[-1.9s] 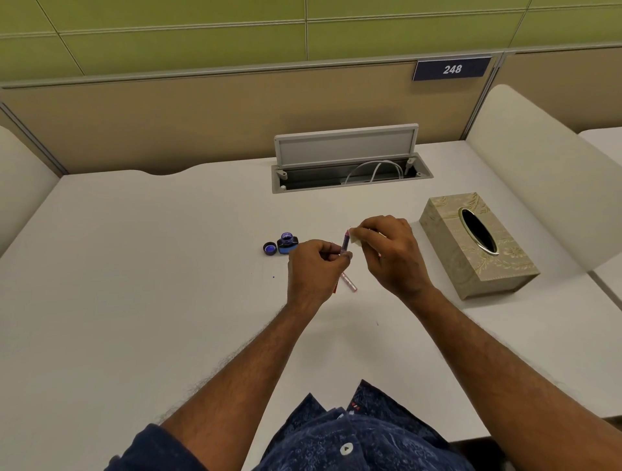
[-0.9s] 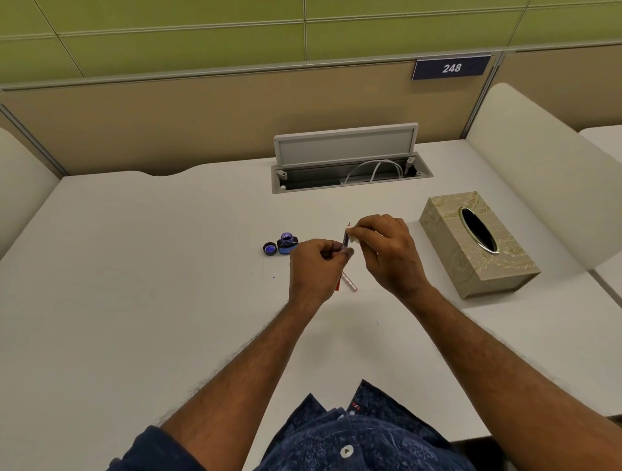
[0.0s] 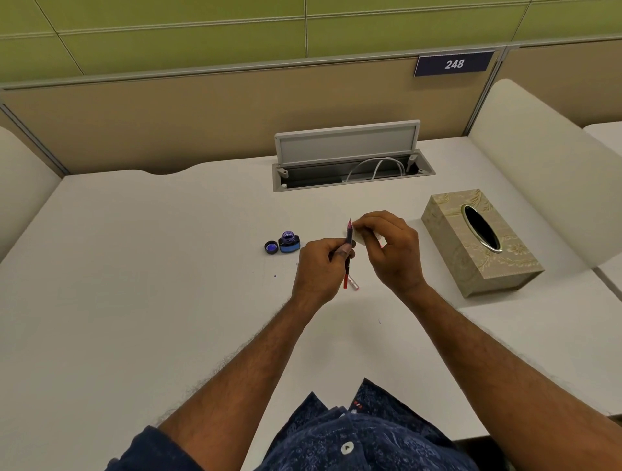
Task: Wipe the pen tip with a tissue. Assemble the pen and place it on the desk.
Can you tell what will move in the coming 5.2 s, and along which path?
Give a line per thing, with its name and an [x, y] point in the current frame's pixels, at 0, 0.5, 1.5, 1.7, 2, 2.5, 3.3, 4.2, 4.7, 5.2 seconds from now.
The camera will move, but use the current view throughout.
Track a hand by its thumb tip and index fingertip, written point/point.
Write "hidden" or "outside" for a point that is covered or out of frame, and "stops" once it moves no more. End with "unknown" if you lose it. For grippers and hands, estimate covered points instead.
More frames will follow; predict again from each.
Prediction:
fountain pen with blue grip and pink tip: [348, 247] [349, 249] [342, 255] [341, 257] [340, 252] [341, 256] [332, 253] [322, 244] [319, 227] [318, 221]
translucent pink pen barrel: [353, 283] [353, 283] [353, 283] [353, 283] [353, 283] [353, 283] [353, 283] [339, 264] [330, 268] [333, 256]
crumpled white tissue: [359, 237] [345, 233] [360, 240] [361, 245] [363, 254] [376, 268] [376, 277] hidden hidden hidden
left hand: [344, 242]/[346, 239] [346, 246]/[353, 247] [337, 251]/[344, 250] [336, 253]/[343, 250] [336, 249]/[341, 245] [337, 254]/[345, 251] [329, 250]/[333, 248] [319, 239]/[320, 238] [315, 223]/[315, 221] [315, 219]/[314, 215]
right hand: [363, 227]/[359, 224] [358, 223]/[363, 220] [366, 234]/[362, 225] [368, 241]/[362, 232] [370, 255]/[363, 247] [375, 281]/[374, 265] [384, 281]/[381, 268] [343, 272]/[351, 270] [333, 281]/[330, 272] [331, 271]/[331, 265]

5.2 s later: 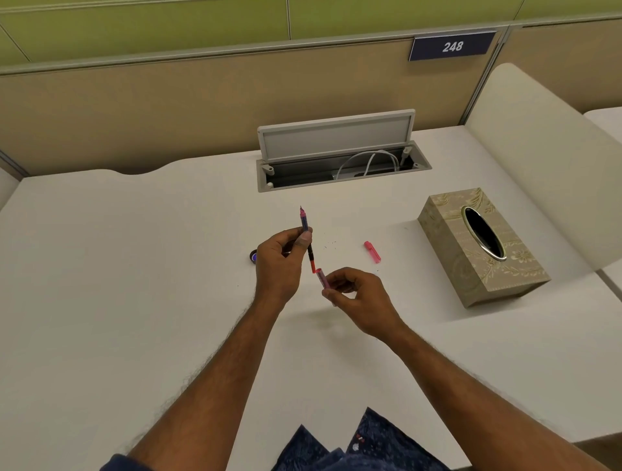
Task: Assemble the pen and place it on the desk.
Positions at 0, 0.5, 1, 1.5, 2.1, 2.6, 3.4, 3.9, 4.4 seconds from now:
fountain pen with blue grip and pink tip: [307, 234] [311, 233] [317, 237] stops
translucent pink pen barrel: [325, 282] [324, 276] [325, 256] [331, 248] [329, 250] stops
left hand: [304, 233]/[302, 227] [309, 231]/[307, 227] [315, 235]/[316, 234] [313, 236]/[321, 231] [315, 238]/[325, 234] [318, 234]/[330, 233] stops
right hand: [323, 290]/[323, 283] [320, 282]/[322, 277] [324, 267]/[325, 262] [330, 253]/[329, 258] [331, 251]/[322, 256] [333, 252]/[320, 262] [322, 261]/[329, 260] [325, 259]/[331, 256] [324, 259]/[328, 255]

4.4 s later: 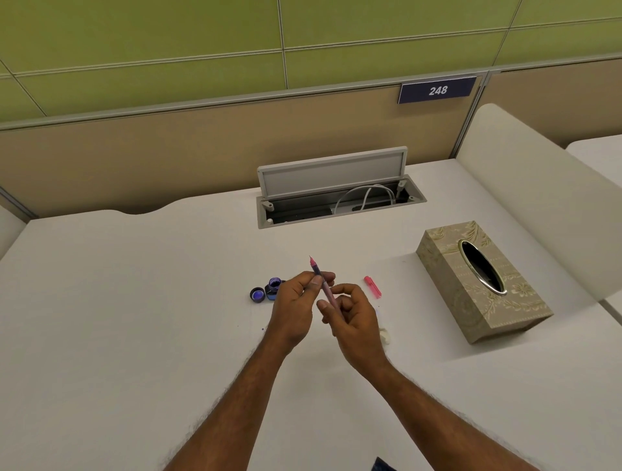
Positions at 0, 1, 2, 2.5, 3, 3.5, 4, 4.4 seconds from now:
fountain pen with blue grip and pink tip: [321, 277] [321, 275] [322, 285] [324, 295] stops
translucent pink pen barrel: [330, 296] [328, 290] [326, 315] [327, 321] [330, 316] [331, 311] stops
left hand: [315, 276]/[332, 275] [316, 275]/[333, 274] [319, 282]/[328, 283] [324, 298]/[316, 292] [315, 306]/[304, 300] [312, 304]/[302, 301] [309, 304]/[299, 299] [311, 318]/[299, 303]
right hand: [323, 299]/[328, 295] [334, 291]/[322, 301] [322, 300]/[322, 303] [324, 303]/[324, 305] [322, 305]/[332, 302] [326, 301]/[332, 298] [323, 301]/[332, 295] [330, 289]/[342, 285]

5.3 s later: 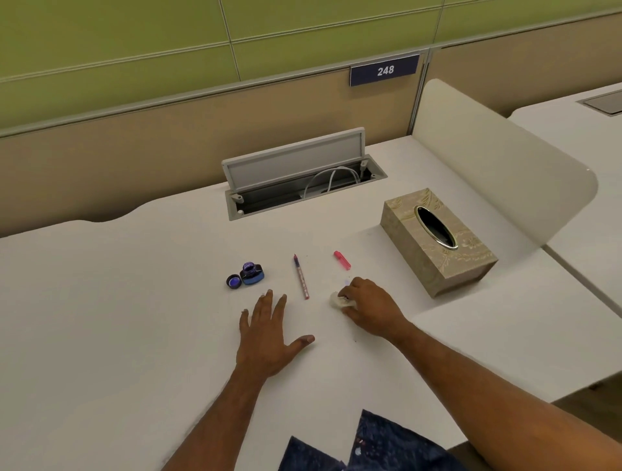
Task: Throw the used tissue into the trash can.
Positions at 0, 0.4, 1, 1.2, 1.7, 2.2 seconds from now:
crumpled white tissue: [342, 300] [380, 302] [456, 339] [502, 372] outside outside
left hand: [312, 334]/[282, 293] [366, 317]/[340, 285] [442, 334]/[442, 316] [487, 362]/[483, 345] outside outside
right hand: [343, 307]/[341, 294] [374, 308]/[373, 298] [445, 352]/[453, 326] [496, 390]/[501, 358] outside outside

